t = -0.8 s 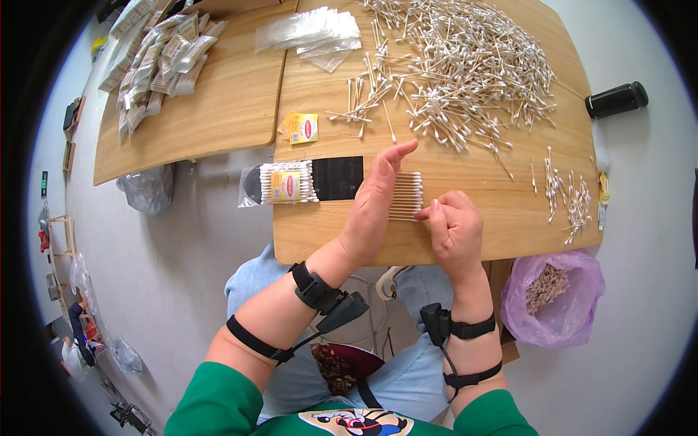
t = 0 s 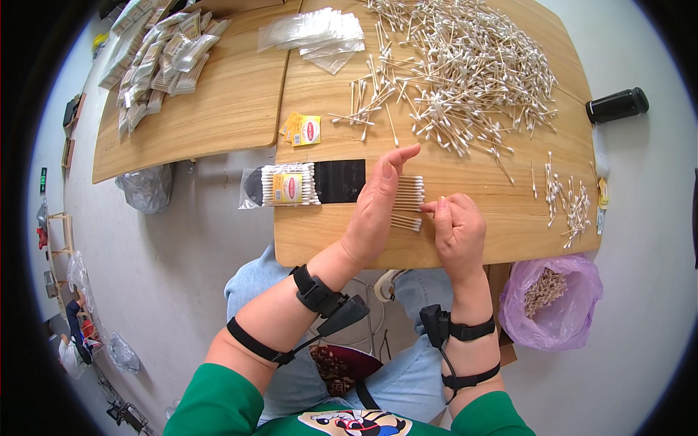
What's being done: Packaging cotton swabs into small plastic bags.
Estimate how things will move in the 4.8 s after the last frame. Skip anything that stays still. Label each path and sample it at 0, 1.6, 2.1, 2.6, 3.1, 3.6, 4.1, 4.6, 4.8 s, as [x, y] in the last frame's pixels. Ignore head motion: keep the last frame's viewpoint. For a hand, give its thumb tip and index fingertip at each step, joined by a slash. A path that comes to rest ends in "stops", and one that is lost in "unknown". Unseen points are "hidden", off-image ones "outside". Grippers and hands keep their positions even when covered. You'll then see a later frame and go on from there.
row of aligned cotton swabs: [406, 207] [405, 212] [405, 212] [405, 212] [396, 203] [394, 198] [345, 184] [337, 183] [334, 183]
small bunch of a few cotton swabs: [409, 179] [409, 179] [409, 179] [430, 153] stops
left hand: [384, 164]/[414, 150] [385, 164]/[414, 152] [386, 165]/[414, 151] [382, 164]/[411, 152] [383, 174]/[396, 153] [382, 215]/[381, 174] [271, 159]/[273, 171] [273, 157]/[282, 169] [265, 153]/[274, 170]
right hand: [438, 200]/[429, 213] [434, 187]/[426, 199] [431, 185]/[423, 194] [433, 185]/[435, 174] [398, 221]/[410, 180] [395, 217]/[406, 176] [356, 199]/[362, 157] unknown

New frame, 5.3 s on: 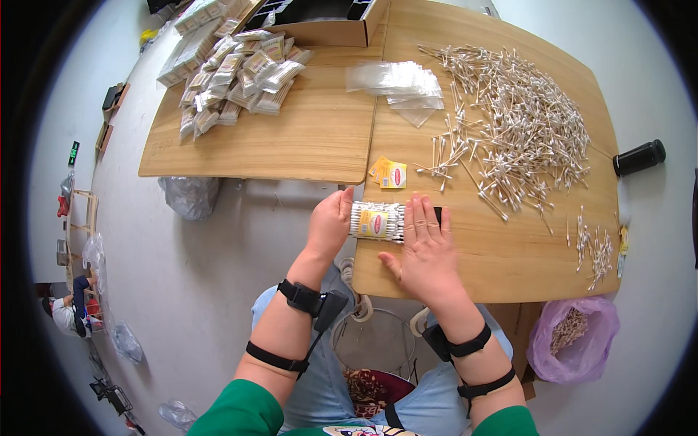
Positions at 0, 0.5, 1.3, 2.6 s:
clear bag of swabs with yellow label: [372, 221] [374, 221] [371, 222] [448, 223]
left hand: [350, 187]/[348, 207] [341, 184]/[335, 192] [356, 223]/[361, 193] [456, 229]/[462, 202]
right hand: [381, 254]/[413, 201] [376, 255]/[407, 203] [356, 256]/[383, 205] [448, 247]/[463, 199]

